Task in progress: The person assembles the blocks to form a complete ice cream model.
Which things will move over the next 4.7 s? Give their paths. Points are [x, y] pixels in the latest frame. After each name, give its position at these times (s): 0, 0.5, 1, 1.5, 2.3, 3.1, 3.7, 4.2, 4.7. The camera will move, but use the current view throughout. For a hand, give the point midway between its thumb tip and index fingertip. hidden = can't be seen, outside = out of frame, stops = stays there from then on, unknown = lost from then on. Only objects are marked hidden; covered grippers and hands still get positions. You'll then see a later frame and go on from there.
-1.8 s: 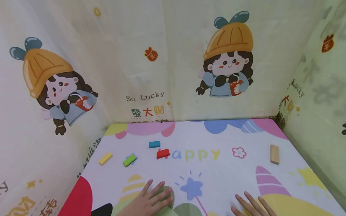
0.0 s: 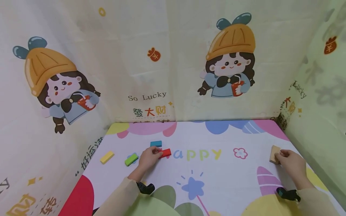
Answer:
natural wooden block: [275, 155] [257, 156] [240, 160] [219, 169] [203, 178] [199, 181] stops
red block: [165, 153] [165, 153] [164, 153] [164, 154] [165, 153] [181, 156] [193, 159] [198, 163] [198, 165]
left hand: [161, 153] [160, 154] [159, 154] [160, 154] [161, 154] [177, 156] [189, 159] [194, 163] [195, 166]
right hand: [283, 155] [263, 155] [245, 159] [223, 167] [207, 177] [203, 180] stops

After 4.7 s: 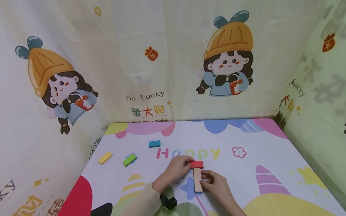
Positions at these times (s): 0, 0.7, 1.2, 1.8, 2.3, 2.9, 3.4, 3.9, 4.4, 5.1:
green block: [130, 160] [130, 160] [130, 160] [130, 160] [129, 159] [129, 160] [134, 159] [150, 156] [160, 154] [178, 153]
left hand: [193, 165] [173, 161] [154, 160] [136, 157] [122, 164] [120, 165] [127, 163] [143, 159] [155, 157] [172, 155]

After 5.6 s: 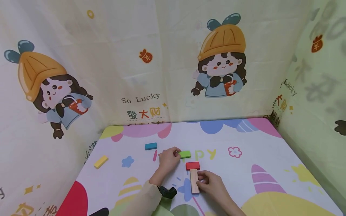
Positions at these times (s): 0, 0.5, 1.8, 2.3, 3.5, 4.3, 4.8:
green block: [185, 155] [192, 158] stops
blue block: [151, 146] [151, 146] [151, 146] hidden [151, 146] [157, 146] [168, 146]
left hand: [180, 156] [187, 159] [172, 157] [162, 149] [147, 146] [154, 146] [165, 146]

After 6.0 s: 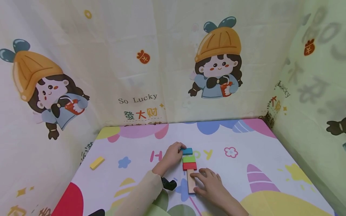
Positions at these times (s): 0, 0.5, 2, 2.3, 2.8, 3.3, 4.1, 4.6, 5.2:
yellow block: [97, 163] [97, 163] [97, 163] [97, 163] [99, 161] [101, 159] [105, 157] [120, 153] [136, 149]
left hand: [184, 152] [187, 155] [144, 157] [128, 155] [107, 158] [98, 161] [102, 162] [115, 157] [132, 152]

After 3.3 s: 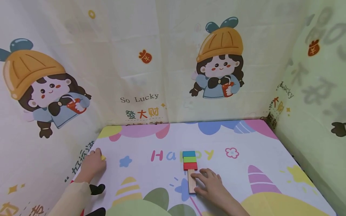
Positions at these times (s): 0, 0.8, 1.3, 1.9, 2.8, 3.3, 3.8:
yellow block: [103, 158] [107, 156] [121, 152] [137, 148] [160, 144] [171, 143] [181, 144]
left hand: [99, 160] [103, 160] [116, 156] [133, 151] [158, 146] [169, 144] [179, 144]

